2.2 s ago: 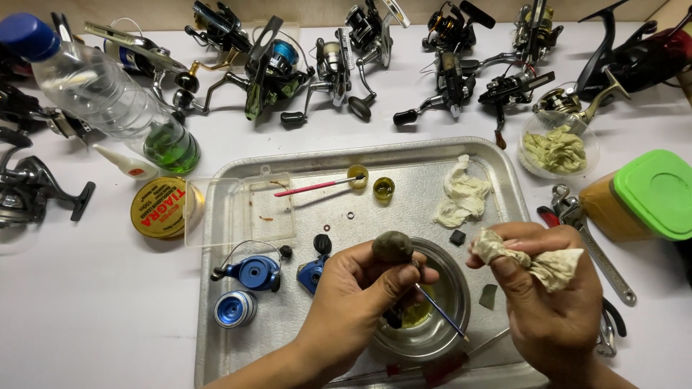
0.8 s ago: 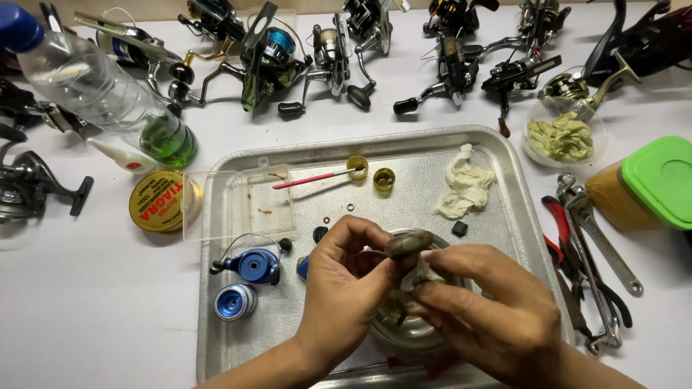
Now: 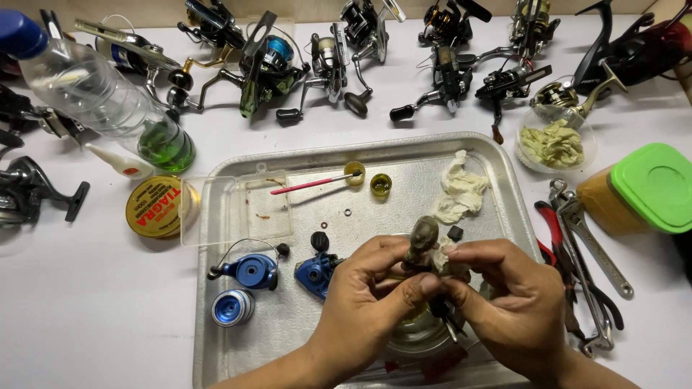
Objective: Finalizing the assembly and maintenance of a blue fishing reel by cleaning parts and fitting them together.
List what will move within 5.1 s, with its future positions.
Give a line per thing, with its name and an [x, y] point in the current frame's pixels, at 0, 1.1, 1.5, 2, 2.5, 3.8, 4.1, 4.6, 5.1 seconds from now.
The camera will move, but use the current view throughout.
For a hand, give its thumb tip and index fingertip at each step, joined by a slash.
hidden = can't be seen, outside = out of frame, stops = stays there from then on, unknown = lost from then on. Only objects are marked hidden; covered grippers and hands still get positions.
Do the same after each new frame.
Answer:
dark reel crank handle with olive knob: [425, 270] [413, 261] [436, 267] [448, 249] [447, 256] [457, 254] [458, 244] [465, 242] [474, 251]
crumpled stained white tissue: [444, 257] [431, 259] [437, 286] [416, 248] [438, 273] [426, 279] [411, 249] [440, 260] [433, 260]
left hand: [433, 282]/[435, 249] [418, 272]/[415, 263] [434, 287]/[429, 279] [406, 257]/[406, 252] [431, 287]/[428, 271] [439, 313]/[421, 302] [421, 279]/[408, 283] [434, 285]/[430, 284] [425, 273]/[424, 268]
right hand: [445, 283]/[455, 258] [464, 262]/[459, 254] [448, 276]/[444, 262] [474, 246]/[470, 233] [467, 254]/[458, 246] [478, 237]/[469, 227] [482, 238]/[468, 230] [483, 236]/[482, 216] [487, 252]/[485, 239]

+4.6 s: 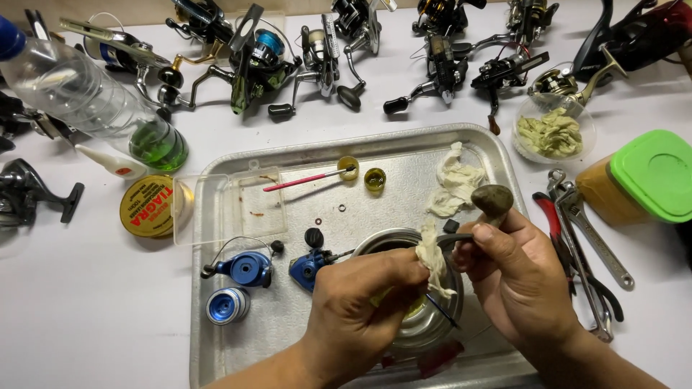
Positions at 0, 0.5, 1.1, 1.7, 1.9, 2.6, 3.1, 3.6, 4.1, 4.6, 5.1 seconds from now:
dark reel crank handle with olive knob: [460, 237] [468, 247] [397, 227] [384, 230] [382, 230] [416, 284] [397, 270] [412, 270] [398, 255] [403, 246] [404, 260]
crumpled stained white tissue: [431, 257] [424, 257] [403, 259] [417, 251] [418, 254] [429, 259] [438, 263] [446, 276] [455, 291] [429, 284] [487, 261]
left hand: [425, 282]/[421, 282] [416, 271]/[415, 266] [403, 254]/[398, 237] [388, 246]/[398, 234] [389, 244]/[392, 223] [426, 297]/[434, 273] [418, 282]/[416, 264] [424, 295]/[428, 275] [407, 269]/[414, 260] [410, 263]/[422, 245] [412, 264]/[424, 242]
right hand: [477, 231]/[477, 210] [481, 248]/[479, 234] [424, 284]/[419, 263] [440, 279]/[440, 261] [439, 285]/[440, 270] [440, 294]/[430, 267] [450, 266]/[431, 246] [442, 337]/[430, 285] [456, 320]/[432, 281] [419, 305]/[432, 276] [513, 232]/[496, 234]

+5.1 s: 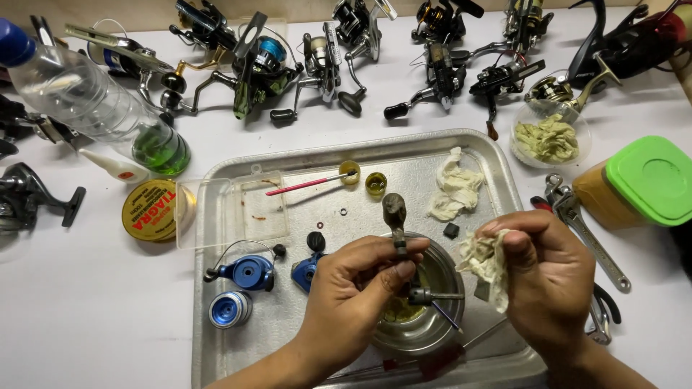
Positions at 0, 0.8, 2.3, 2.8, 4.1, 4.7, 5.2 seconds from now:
dark reel crank handle with olive knob: [404, 261] [409, 269] [402, 277] [382, 246] [384, 250] [404, 245] [401, 245]
crumpled stained white tissue: [486, 263] [475, 265] [434, 283] [499, 216] [488, 235] [460, 278] [463, 275]
left hand: [412, 265]/[424, 243] [410, 275]/[425, 258] [402, 278]/[409, 270] [388, 250]/[386, 241] [405, 257]/[403, 252] [411, 272]/[407, 252] [405, 261]/[406, 248]
right hand: [510, 234]/[494, 235] [479, 243]/[464, 241] [435, 296]/[400, 285] [517, 224]/[492, 217] [490, 233]/[475, 220] [439, 285]/[436, 263] [442, 281]/[435, 263]

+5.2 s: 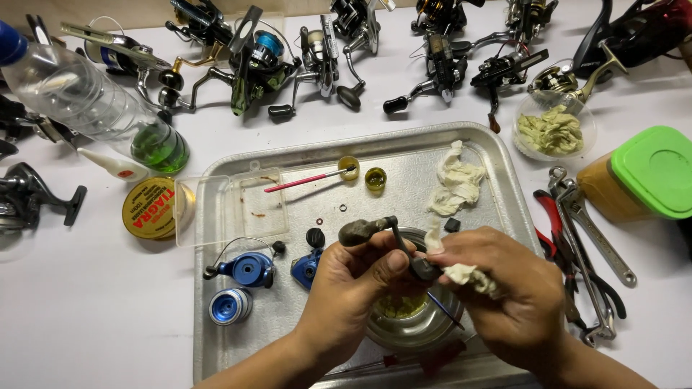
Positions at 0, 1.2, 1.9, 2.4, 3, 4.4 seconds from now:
dark reel crank handle with olive knob: [400, 242] [440, 307] [407, 285] [402, 274] [391, 273] [393, 274]
left hand: [404, 258]/[405, 245] [425, 310]/[442, 312] [418, 297]/[422, 267] [396, 289]/[416, 281] [390, 280]/[407, 277] [391, 286]/[409, 275]
right hand: [442, 279]/[434, 260] [454, 278]/[424, 264] [450, 282]/[429, 264] [478, 244]/[447, 248] [480, 240]/[452, 244] [481, 236]/[461, 245]

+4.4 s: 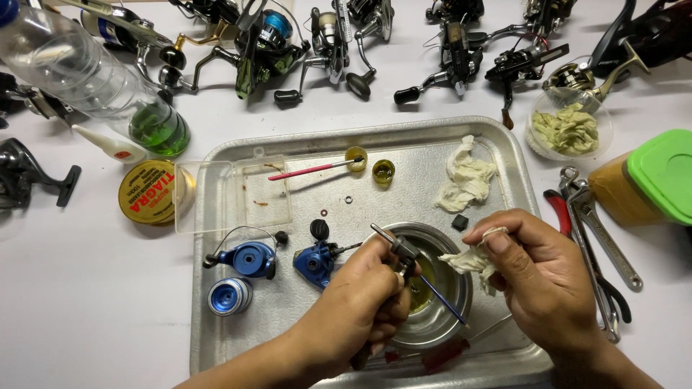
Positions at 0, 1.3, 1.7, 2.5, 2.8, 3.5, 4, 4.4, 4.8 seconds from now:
dark reel crank handle with olive knob: [398, 270] [416, 278] [428, 272] [423, 265] [445, 276] [455, 241] [461, 241] [475, 248] [477, 248]
crumpled stained white tissue: [476, 260] [501, 256] [551, 224] [522, 242] [510, 239] [477, 231] stops
left hand: [396, 283]/[414, 272] [430, 285]/[443, 270] [432, 292]/[438, 259] [431, 279]/[437, 238] [444, 291]/[456, 262] [410, 255]/[435, 240] [425, 287]/[418, 252] [424, 273]/[420, 247] [416, 267]/[437, 239]
right hand: [492, 235]/[469, 243] [482, 271]/[486, 242] [567, 230]/[577, 205] [530, 238]/[520, 247] [465, 300]/[458, 243] [475, 241]/[466, 219] [481, 239]/[479, 215] [510, 251]/[509, 216] [513, 247]/[516, 212]

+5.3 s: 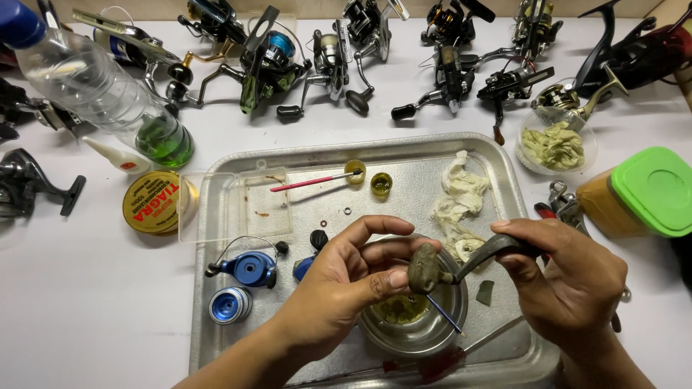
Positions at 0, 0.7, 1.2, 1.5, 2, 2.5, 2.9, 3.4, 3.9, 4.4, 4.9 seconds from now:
dark reel crank handle with olive knob: [474, 259] [470, 257] [439, 298] [437, 320] [430, 304] [430, 301] [425, 296] [421, 307] [426, 308] [431, 317] [424, 295]
left hand: [406, 276]/[408, 234] [413, 291]/[423, 235] [421, 294]/[431, 255] [379, 258]/[409, 204] [442, 307]/[439, 291] [441, 320]/[438, 281] [435, 309]/[432, 290] [437, 325]/[419, 299] [442, 323]/[432, 297] [432, 308]/[423, 295] [418, 273]/[405, 279]
right hand: [508, 260]/[503, 228] [490, 259]/[487, 229] [458, 296]/[449, 265] [453, 324]/[440, 288] [447, 323]/[476, 288] [448, 321]/[464, 292] [476, 301]/[468, 288] [475, 294]/[477, 280] [452, 319]/[453, 295] [464, 304]/[456, 279] [427, 305]/[437, 280]

